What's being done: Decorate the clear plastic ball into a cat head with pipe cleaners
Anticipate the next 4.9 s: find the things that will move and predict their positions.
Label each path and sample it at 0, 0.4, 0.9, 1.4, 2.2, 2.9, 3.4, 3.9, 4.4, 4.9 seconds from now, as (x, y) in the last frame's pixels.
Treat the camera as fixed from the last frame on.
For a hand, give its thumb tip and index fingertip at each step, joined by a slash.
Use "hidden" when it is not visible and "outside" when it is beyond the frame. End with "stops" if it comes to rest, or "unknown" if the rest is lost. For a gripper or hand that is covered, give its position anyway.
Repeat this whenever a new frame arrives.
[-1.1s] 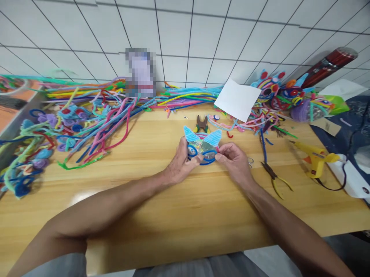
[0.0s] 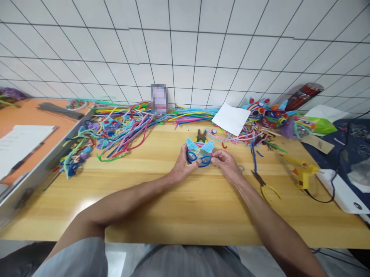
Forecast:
right hand: (209, 158)/(213, 158) (209, 158)/(212, 158) (209, 158)/(212, 159) (209, 157)/(212, 159) (209, 157)/(212, 158) (208, 157)/(212, 157) (208, 158)/(209, 152) (210, 158)/(213, 155) stops

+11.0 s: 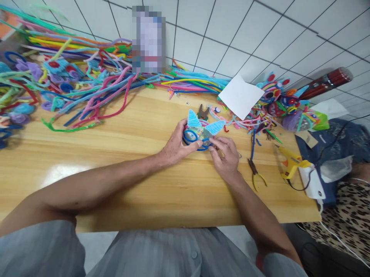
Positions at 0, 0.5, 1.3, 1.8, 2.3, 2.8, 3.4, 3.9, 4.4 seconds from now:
left hand: (202, 143)/(194, 121) (205, 150)/(194, 118) (203, 141)/(195, 120) (202, 141)/(194, 121) (196, 135)/(191, 120) (196, 135)/(192, 118) (201, 141)/(206, 135) stops

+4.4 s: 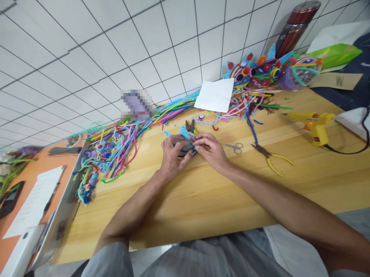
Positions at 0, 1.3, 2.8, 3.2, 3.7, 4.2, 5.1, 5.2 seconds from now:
yellow hot glue gun: (315, 122) hidden (218, 144) stops

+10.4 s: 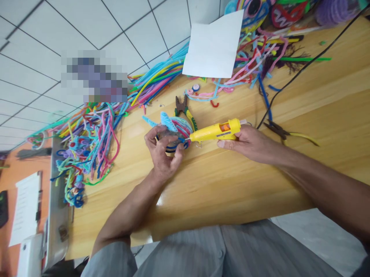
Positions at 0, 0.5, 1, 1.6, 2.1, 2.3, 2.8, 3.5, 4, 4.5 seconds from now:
yellow hot glue gun: (219, 130) (228, 129) (348, 81) (346, 90) stops
left hand: (180, 144)/(177, 139) (181, 143)/(177, 137) (183, 143)/(179, 138) (184, 142)/(181, 137) (183, 143)/(181, 137) (183, 144)/(181, 137) (184, 145)/(182, 138) (167, 148)/(167, 138) (161, 135)/(159, 120) (167, 144)/(166, 125)
right hand: (212, 145)/(216, 146) (220, 145)/(221, 144) (324, 86)/(330, 94) (241, 130)/(241, 128) (217, 129)/(217, 121) (188, 138)/(191, 126) (183, 139)/(188, 126) (184, 139)/(188, 126) (185, 137)/(189, 124) (183, 141)/(189, 125)

